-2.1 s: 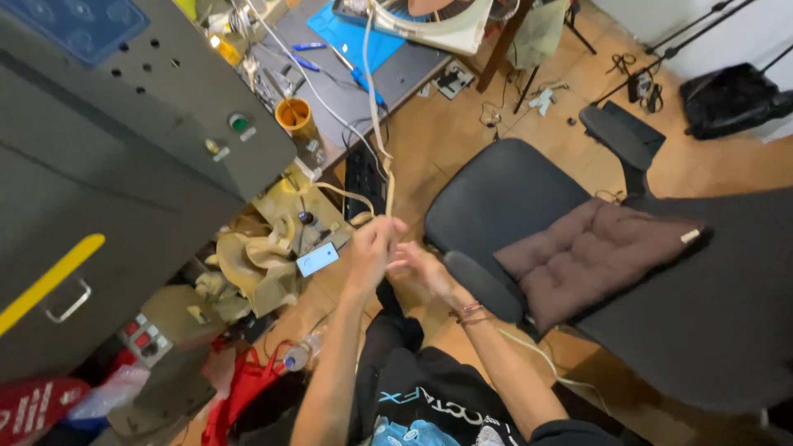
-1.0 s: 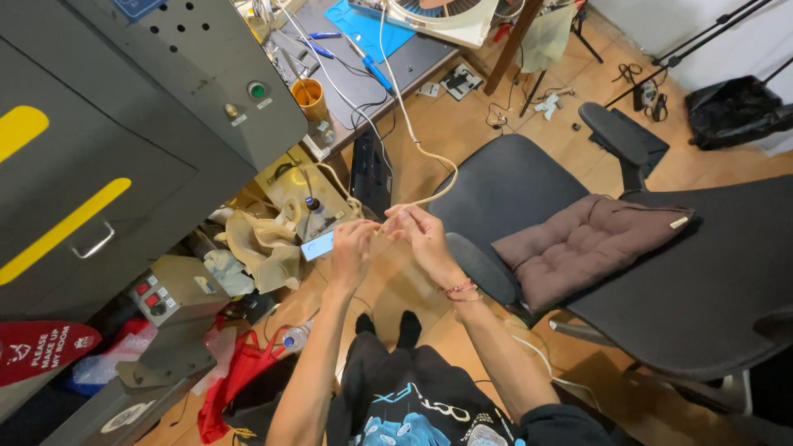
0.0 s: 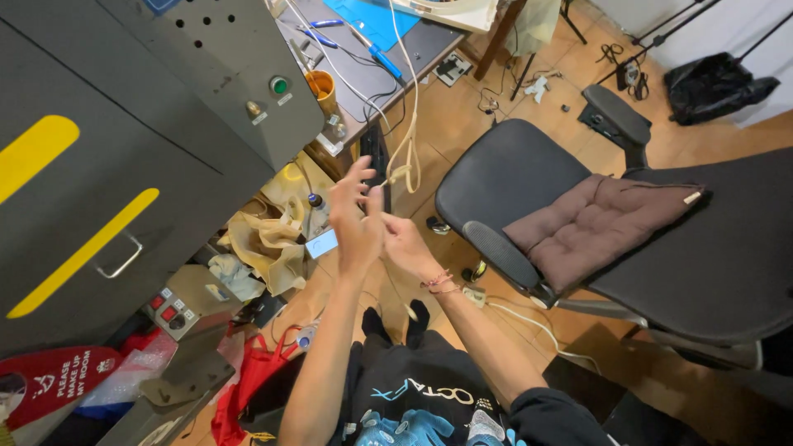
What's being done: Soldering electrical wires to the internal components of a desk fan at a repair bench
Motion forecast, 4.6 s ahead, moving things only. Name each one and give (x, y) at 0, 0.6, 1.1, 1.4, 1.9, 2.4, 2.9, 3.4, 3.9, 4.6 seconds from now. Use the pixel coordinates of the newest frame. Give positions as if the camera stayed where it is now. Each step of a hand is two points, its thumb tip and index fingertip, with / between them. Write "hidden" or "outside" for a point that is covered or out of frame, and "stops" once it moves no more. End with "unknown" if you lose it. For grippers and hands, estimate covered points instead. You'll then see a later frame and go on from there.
beige cable with thin wire leads: (394, 181) (404, 237) (381, 241) (380, 251) (393, 287) (361, 281) (367, 304) (415, 269) (427, 279) (419, 289)
left hand: (375, 188)/(364, 159) (396, 269)/(405, 271) (381, 256)/(387, 248) (381, 265)/(386, 260) (384, 326)/(388, 320) (363, 302)/(374, 291) (372, 321)/(383, 314) (370, 290)/(376, 284) (412, 298)/(413, 293) (424, 303)/(424, 297)
right hand: (374, 224)/(364, 225) (407, 238)/(402, 229) (377, 321)/(377, 314) (383, 306)/(390, 304) (388, 288)/(382, 305) (372, 350)/(370, 364) (372, 369)/(378, 367) (403, 286)/(405, 286) (419, 286)/(419, 285) (418, 296)/(418, 297)

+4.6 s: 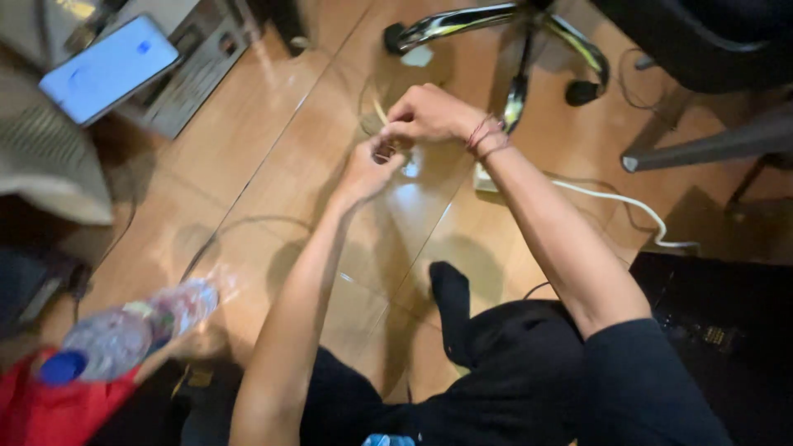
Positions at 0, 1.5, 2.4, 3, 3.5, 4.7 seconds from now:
beige cable with thin wire leads: (382, 115) (311, 100) (324, 113) (359, 118) (372, 119) (411, 100)
white two-socket power strip: (487, 178) (380, 136) (386, 133) (404, 146) (406, 149) (430, 150)
left hand: (407, 157)/(403, 147) (350, 115)/(345, 105) (370, 127)/(355, 115) (398, 144)/(389, 137) (401, 158)/(397, 147) (367, 164)/(374, 158)
right hand: (386, 132)/(386, 137) (384, 172)/(390, 131) (391, 164)/(397, 129) (403, 179)/(409, 140) (403, 183)/(414, 146) (454, 170)/(452, 151)

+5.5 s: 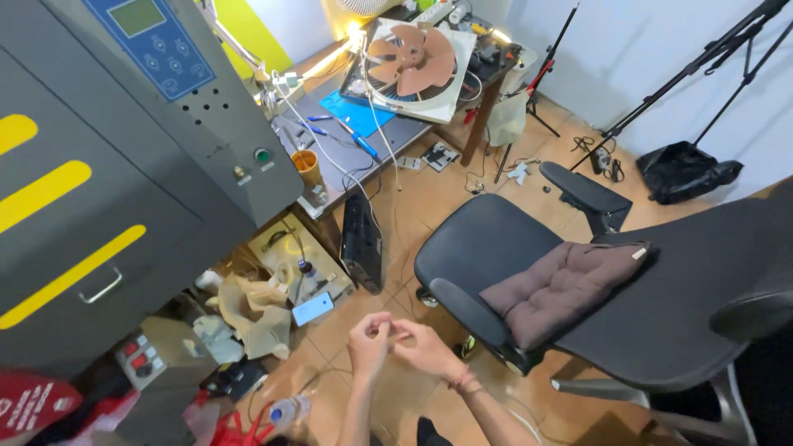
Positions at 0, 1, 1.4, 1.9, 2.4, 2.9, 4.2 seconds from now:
left hand: (384, 325)/(390, 316) (270, 92)/(265, 77) outside outside (286, 3)/outside outside outside
right hand: (390, 344)/(380, 328) (425, 89)/(434, 66) outside outside outside outside outside

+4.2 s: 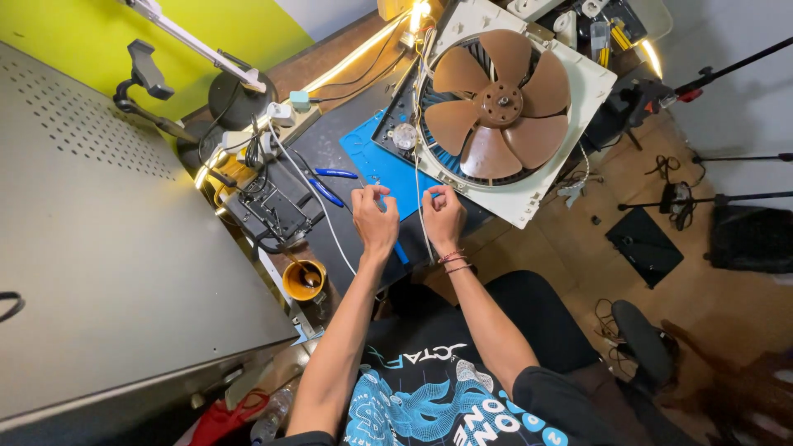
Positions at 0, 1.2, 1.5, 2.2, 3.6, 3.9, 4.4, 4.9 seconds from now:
left hand: (386, 201)/(386, 196) (395, 162)/(398, 146) (397, 159)/(401, 143) (404, 153)/(405, 153) (404, 121)/(404, 117) (408, 122)/(407, 117) (408, 126)/(411, 121) (405, 131)/(405, 131)
right hand: (427, 194)/(431, 196) (422, 181)/(424, 183) (420, 183)/(423, 184) (430, 179)/(430, 181) (421, 169)/(420, 171) stops

